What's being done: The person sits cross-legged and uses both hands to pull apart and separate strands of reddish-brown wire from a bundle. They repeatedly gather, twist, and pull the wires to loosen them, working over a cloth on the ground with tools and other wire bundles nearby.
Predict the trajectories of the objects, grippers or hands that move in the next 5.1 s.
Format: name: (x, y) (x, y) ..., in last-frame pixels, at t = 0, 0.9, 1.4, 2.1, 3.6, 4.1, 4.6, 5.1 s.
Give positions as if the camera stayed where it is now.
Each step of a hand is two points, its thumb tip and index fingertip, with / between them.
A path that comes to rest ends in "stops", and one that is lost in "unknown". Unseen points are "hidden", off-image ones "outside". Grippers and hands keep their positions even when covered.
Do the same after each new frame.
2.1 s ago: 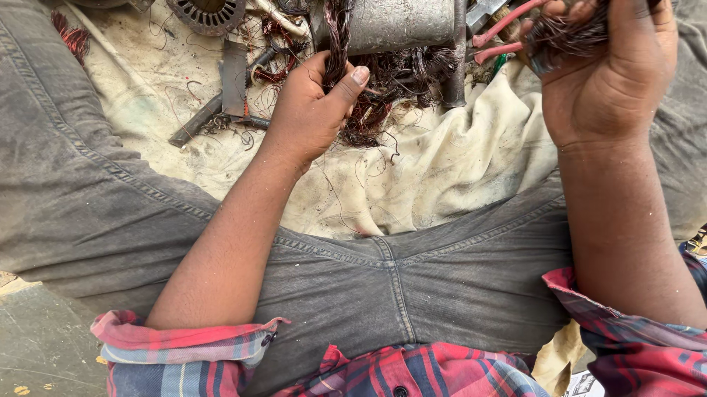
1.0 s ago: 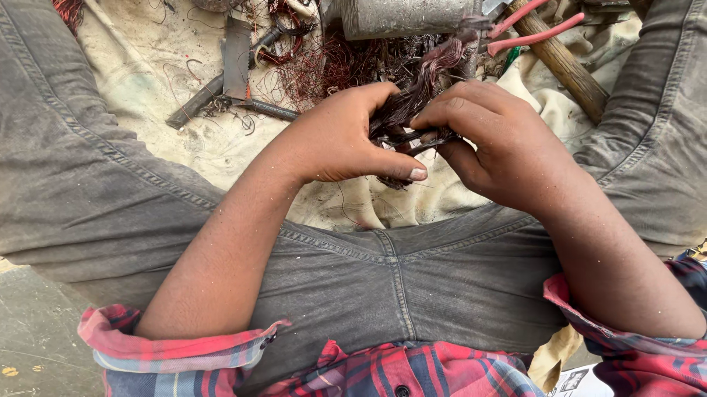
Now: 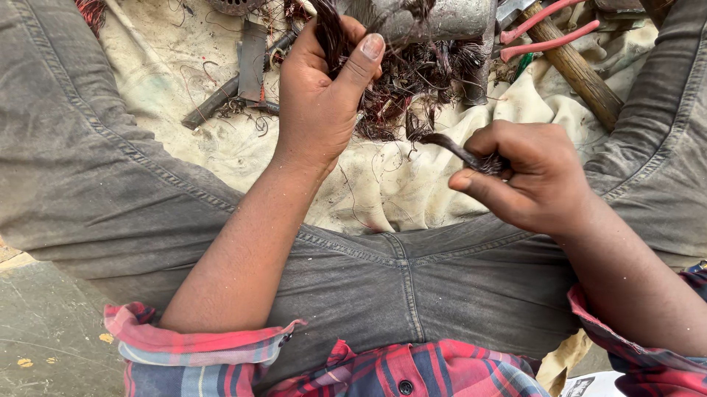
reddish-brown wire bundle: (337, 44) (407, 94) (390, 75) (387, 79) (410, 84) (384, 88) (377, 98) (381, 107)
left hand: (371, 44)/(363, 46) (421, 91)/(418, 81) (436, 111)/(406, 70) (422, 124)/(395, 86) (452, 155)/(437, 102) (430, 137)/(379, 103) (389, 93)/(356, 83) (406, 113)/(374, 109)
right hand: (453, 180)/(480, 163) (494, 97)/(490, 119) (470, 102)/(482, 110) (456, 127)/(448, 162) (466, 120)/(462, 156) (444, 132)/(464, 120) (461, 150)/(467, 155) (425, 140)/(433, 124)

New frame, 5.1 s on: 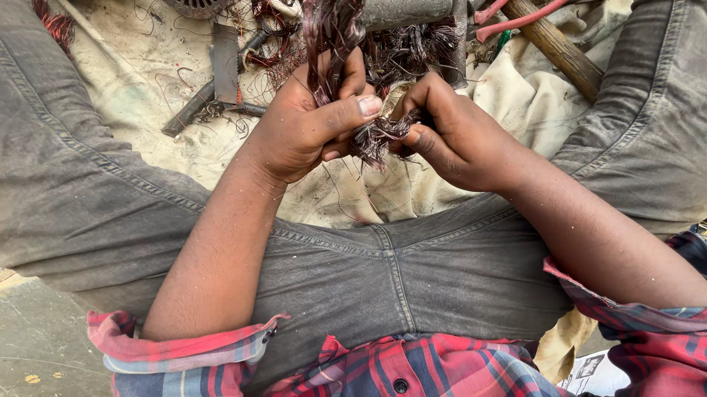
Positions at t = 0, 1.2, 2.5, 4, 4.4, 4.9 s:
reddish-brown wire bundle: (353, 99) (390, 121) (410, 153) (419, 207) (386, 147) (388, 160)
left hand: (375, 104)/(345, 102) (383, 157)/(383, 120) (427, 175)/(405, 86) (382, 133)/(400, 107) (351, 109)/(340, 121) (370, 125)/(355, 132)
right hand: (402, 130)/(409, 113) (395, 147)/(392, 96) (414, 208)/(400, 189) (389, 202)/(384, 197) (372, 185)/(370, 163) (362, 200)/(377, 192)

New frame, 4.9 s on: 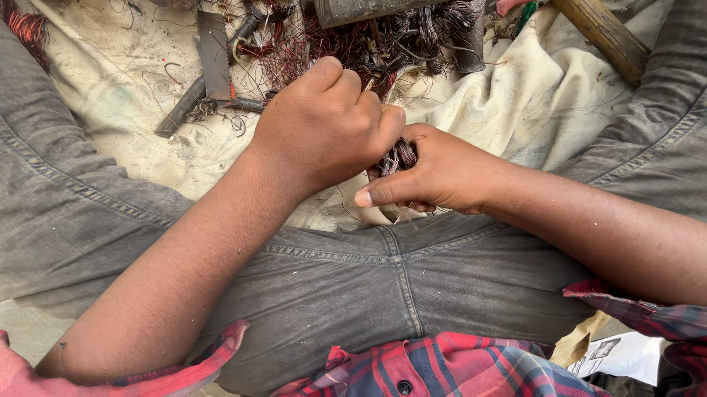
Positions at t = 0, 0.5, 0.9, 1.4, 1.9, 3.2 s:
reddish-brown wire bundle: (395, 157) (389, 179) (317, 77) (322, 51) (315, 33) (382, 70)
left hand: (374, 119)/(358, 128) (354, 164)/(355, 160) (322, 124)/(320, 104) (355, 61)/(358, 78) (356, 50)/(336, 53) (395, 120)/(389, 88)
right hand: (368, 201)/(384, 189) (375, 217)/(388, 199) (418, 82)/(420, 67) (430, 84)/(402, 57) (404, 96)/(405, 73) (470, 57)/(454, 82)

